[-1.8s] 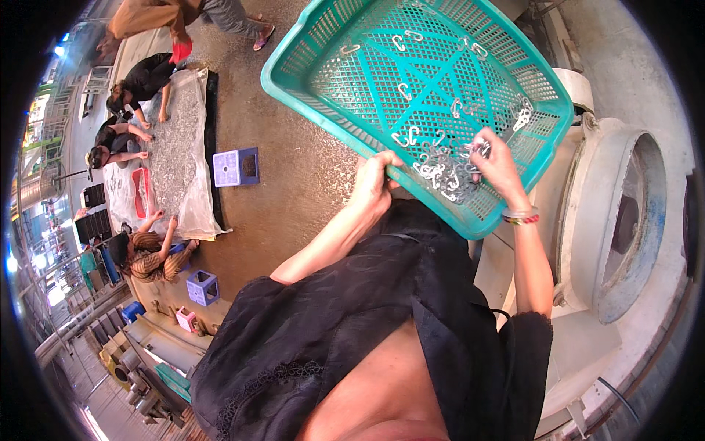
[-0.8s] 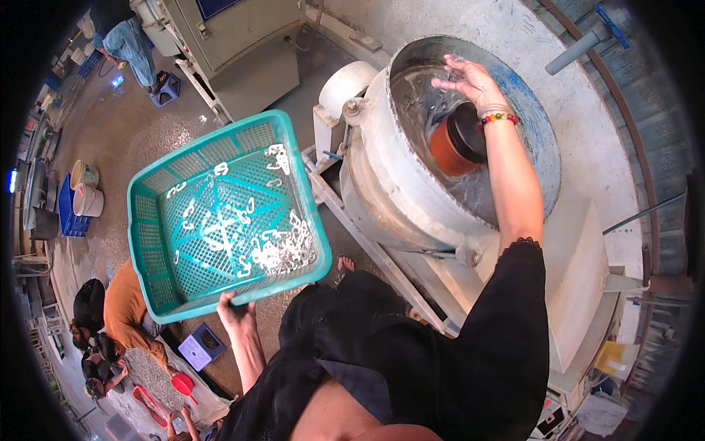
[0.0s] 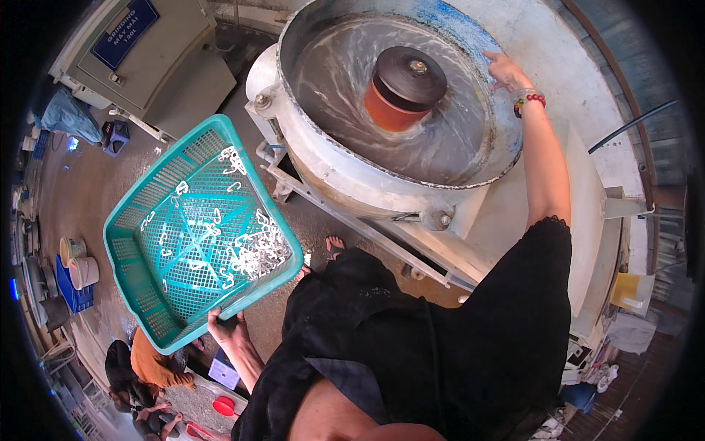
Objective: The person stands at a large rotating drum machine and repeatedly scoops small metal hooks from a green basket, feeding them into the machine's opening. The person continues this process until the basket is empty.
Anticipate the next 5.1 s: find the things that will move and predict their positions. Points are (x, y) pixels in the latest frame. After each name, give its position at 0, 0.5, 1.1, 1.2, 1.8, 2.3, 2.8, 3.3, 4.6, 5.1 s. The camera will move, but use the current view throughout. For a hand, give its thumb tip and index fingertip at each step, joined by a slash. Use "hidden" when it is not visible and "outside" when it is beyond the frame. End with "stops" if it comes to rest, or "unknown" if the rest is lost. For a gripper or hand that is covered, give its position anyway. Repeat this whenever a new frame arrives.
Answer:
green plastic basket: (201, 237) (200, 242) (195, 250) (191, 270) (194, 285) (197, 246) (199, 241) (201, 247) stops
handful of small metal hooks: hidden hidden hidden hidden hidden (247, 206) (373, 12) (462, 23) hidden hidden
left hand: (218, 308)/(212, 294) (227, 306)/(223, 301) (237, 298)/(234, 295) (237, 303)/(236, 299) (252, 297)/(237, 306) (238, 300)/(235, 296) (221, 306)/(217, 295) (222, 312)/(219, 302) stops
right hand: (487, 71)/(482, 57) (470, 92)/(467, 87) (258, 261)/(229, 242) (252, 268)/(228, 251) (288, 264)/(279, 262) (247, 201)/(241, 199) outside (456, 18)/(452, 15) (428, 111)/(425, 105) (456, 108)/(450, 100)

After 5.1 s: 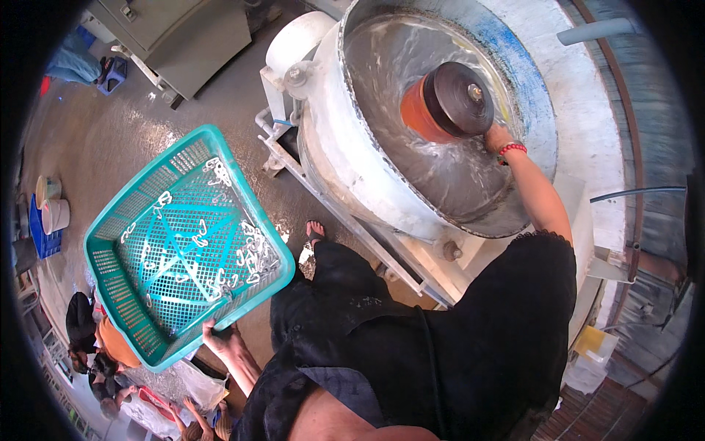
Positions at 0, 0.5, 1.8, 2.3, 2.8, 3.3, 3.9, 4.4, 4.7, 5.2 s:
green plastic basket: (187, 249) (185, 245) (187, 247) (178, 280) (166, 262) (147, 276) (163, 266) (175, 240) (182, 237) (186, 256)
handful of small metal hooks: hidden (491, 184) (463, 183) hidden hidden hidden hidden hidden hidden hidden
handful of small metal hooks: hidden hidden hidden hidden (276, 239) (258, 247) (252, 225) (304, 155) (444, 52) hidden
left hand: (211, 320)/(205, 303) (211, 315)/(206, 299) (213, 317)/(206, 298) (228, 311)/(225, 305) (228, 291)/(218, 283) (210, 307)/(202, 294) (216, 303)/(210, 292) (204, 310)/(199, 297) (210, 314)/(203, 298) (225, 315)/(221, 307)
right hand: (485, 138)/(481, 127) (504, 191)/(487, 168) (462, 181)/(440, 166) (381, 133)/(371, 113) (282, 247)/(264, 234) (270, 254)/(253, 246) (254, 235)/(254, 227) (280, 168)/(289, 155) (447, 28)/(436, 33) (454, 20)/outside

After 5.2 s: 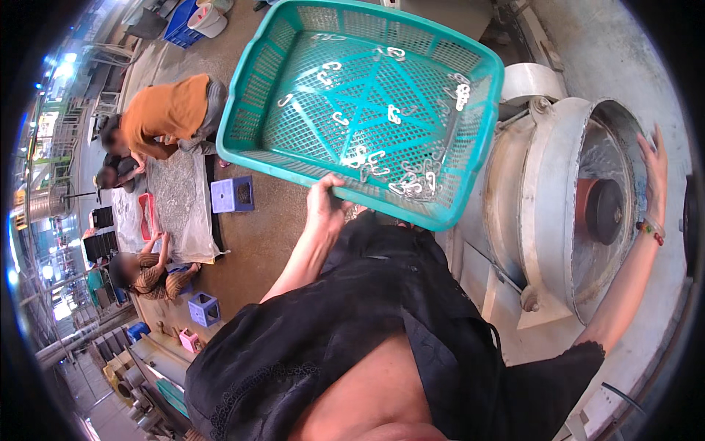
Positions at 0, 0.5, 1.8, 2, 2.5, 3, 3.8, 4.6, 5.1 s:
green plastic basket: (363, 110) (355, 104) (378, 135) (376, 154) (388, 147) (389, 147) (390, 147) (366, 139) (381, 135)
handful of small metal hooks: hidden hidden hidden (389, 225) (427, 192) (601, 273) hidden hidden hidden
handful of small metal hooks: hidden hidden hidden hidden hidden hidden hidden (398, 215) (390, 228)
left hand: (341, 181)/(341, 173) (347, 195)/(347, 186) (329, 190)/(334, 188) (331, 199)/(338, 198) (329, 204)/(333, 198) (332, 197)/(340, 191) (339, 201)/(347, 190) (343, 201)/(339, 193) (334, 198)/(337, 188)
right hand: (639, 138)/(650, 130) (399, 75)/(421, 51) (398, 236)/(390, 201) (402, 235)/(397, 222) (427, 196)/(424, 192) (605, 265)/(604, 263) (635, 264)/(644, 270) (387, 229)/(398, 213) (377, 231)/(380, 234)

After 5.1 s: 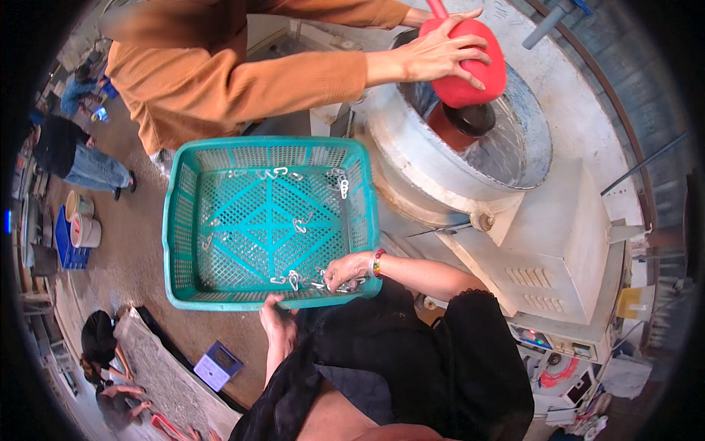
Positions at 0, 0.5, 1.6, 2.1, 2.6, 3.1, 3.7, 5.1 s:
green plastic basket: (271, 224) (286, 219) (261, 126) outside (459, 11) (467, 14) (490, 28) (533, 19)
handful of small metal hooks: (337, 281) (401, 197) hidden hidden hidden hidden hidden hidden
left hand: (279, 296)/(275, 287) (285, 294)/(281, 280) (228, 246)/(226, 236) unknown
right hand: (330, 291)/(335, 291) (395, 195)/(387, 200) (463, 66)/(445, 59) (473, 52)/(468, 44) (498, 9)/(498, 9) (485, 6)/(490, 4) (495, 11)/(494, 2) (472, 57)/(468, 56)

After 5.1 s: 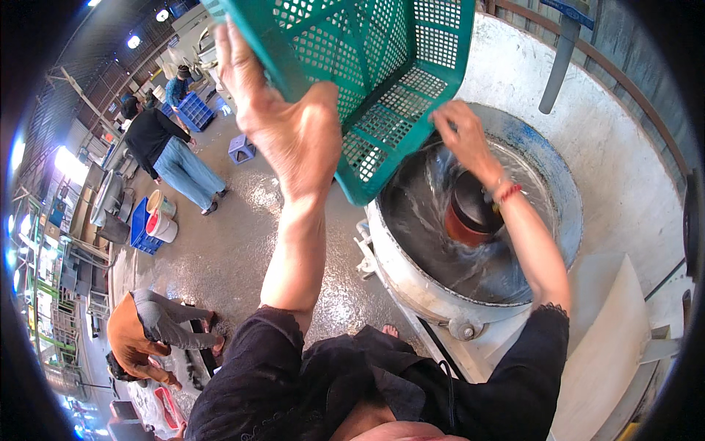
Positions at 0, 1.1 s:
green plastic basket: (358, 61) (283, 31)
left hand: (311, 80)/(244, 17) (247, 124)/(188, 74)
right hand: (440, 122)/(437, 121) (350, 155)/(345, 146)

